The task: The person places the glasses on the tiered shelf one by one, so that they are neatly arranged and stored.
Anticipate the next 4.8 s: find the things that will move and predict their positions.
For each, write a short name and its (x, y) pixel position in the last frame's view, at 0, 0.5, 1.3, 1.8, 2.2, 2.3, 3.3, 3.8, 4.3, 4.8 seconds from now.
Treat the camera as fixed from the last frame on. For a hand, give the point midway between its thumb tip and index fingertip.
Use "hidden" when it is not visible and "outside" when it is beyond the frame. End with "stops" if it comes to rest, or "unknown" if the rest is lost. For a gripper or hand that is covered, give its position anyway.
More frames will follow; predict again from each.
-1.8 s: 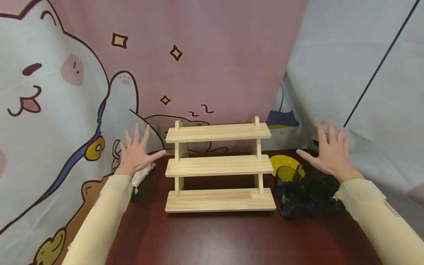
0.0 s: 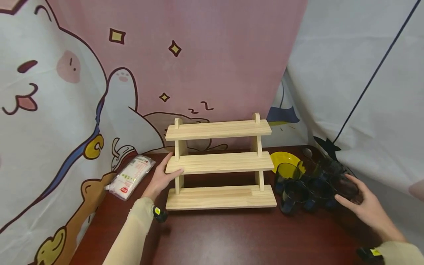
dark translucent purple glass: (340, 194) (342, 193) (356, 194) (361, 176) (328, 162) (319, 160) (245, 140) (228, 126) (220, 120) (212, 118)
right hand: (347, 184) (348, 188) (363, 183) (369, 163) (333, 151) (323, 150) (246, 129) (229, 115) (221, 109) (212, 106)

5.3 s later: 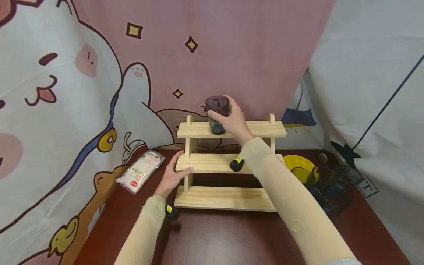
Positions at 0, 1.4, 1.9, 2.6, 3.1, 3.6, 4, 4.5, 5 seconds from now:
right hand: (220, 104) (257, 125) (298, 141) (336, 169) (343, 189) (338, 194) (337, 197) (337, 197) (341, 197)

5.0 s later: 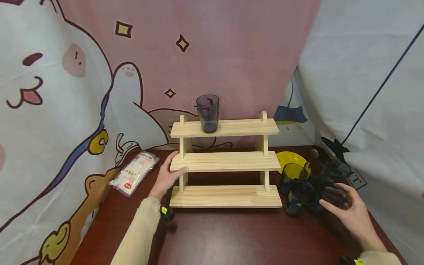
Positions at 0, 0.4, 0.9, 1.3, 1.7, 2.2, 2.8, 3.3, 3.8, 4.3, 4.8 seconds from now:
dark translucent purple glass: (329, 197) (336, 198) (351, 188) (348, 173) (322, 157) (294, 140) (272, 125) (260, 117) (249, 115) (244, 113) (242, 113)
right hand: (333, 192) (340, 189) (357, 180) (354, 164) (330, 148) (302, 130) (279, 113) (264, 106) (253, 102) (248, 99) (245, 99)

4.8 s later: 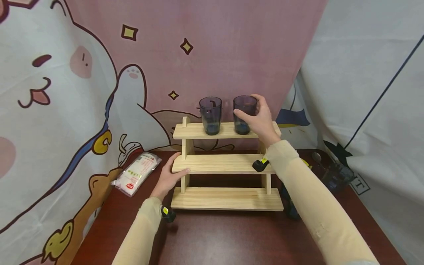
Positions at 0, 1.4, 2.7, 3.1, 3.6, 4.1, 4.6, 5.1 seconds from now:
right hand: (247, 102) (269, 111) (309, 168) (313, 183) (310, 193) (307, 196) stops

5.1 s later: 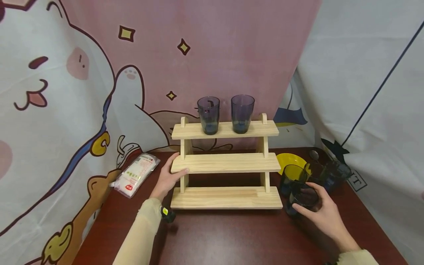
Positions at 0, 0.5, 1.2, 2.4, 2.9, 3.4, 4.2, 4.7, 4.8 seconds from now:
dark translucent gray glass: (303, 200) (305, 200) (290, 185) (240, 159) (222, 153) (213, 150) stops
right hand: (305, 194) (309, 193) (293, 178) (243, 149) (223, 143) (215, 140) (213, 141) (213, 142) (215, 144)

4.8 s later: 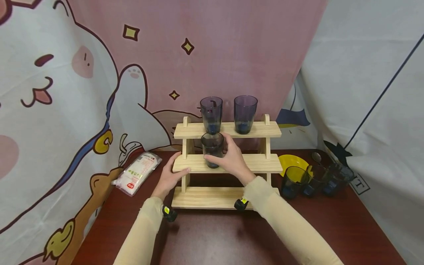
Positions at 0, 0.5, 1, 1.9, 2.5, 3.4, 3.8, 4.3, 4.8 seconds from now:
dark translucent gray glass: (338, 179) (338, 179) (338, 179) (338, 179) (338, 179) (339, 179) (339, 179) (342, 182) (350, 190)
right hand: (217, 144) (233, 152) (271, 152) (333, 160) (347, 164) (345, 171) (344, 171) (350, 176) (359, 181)

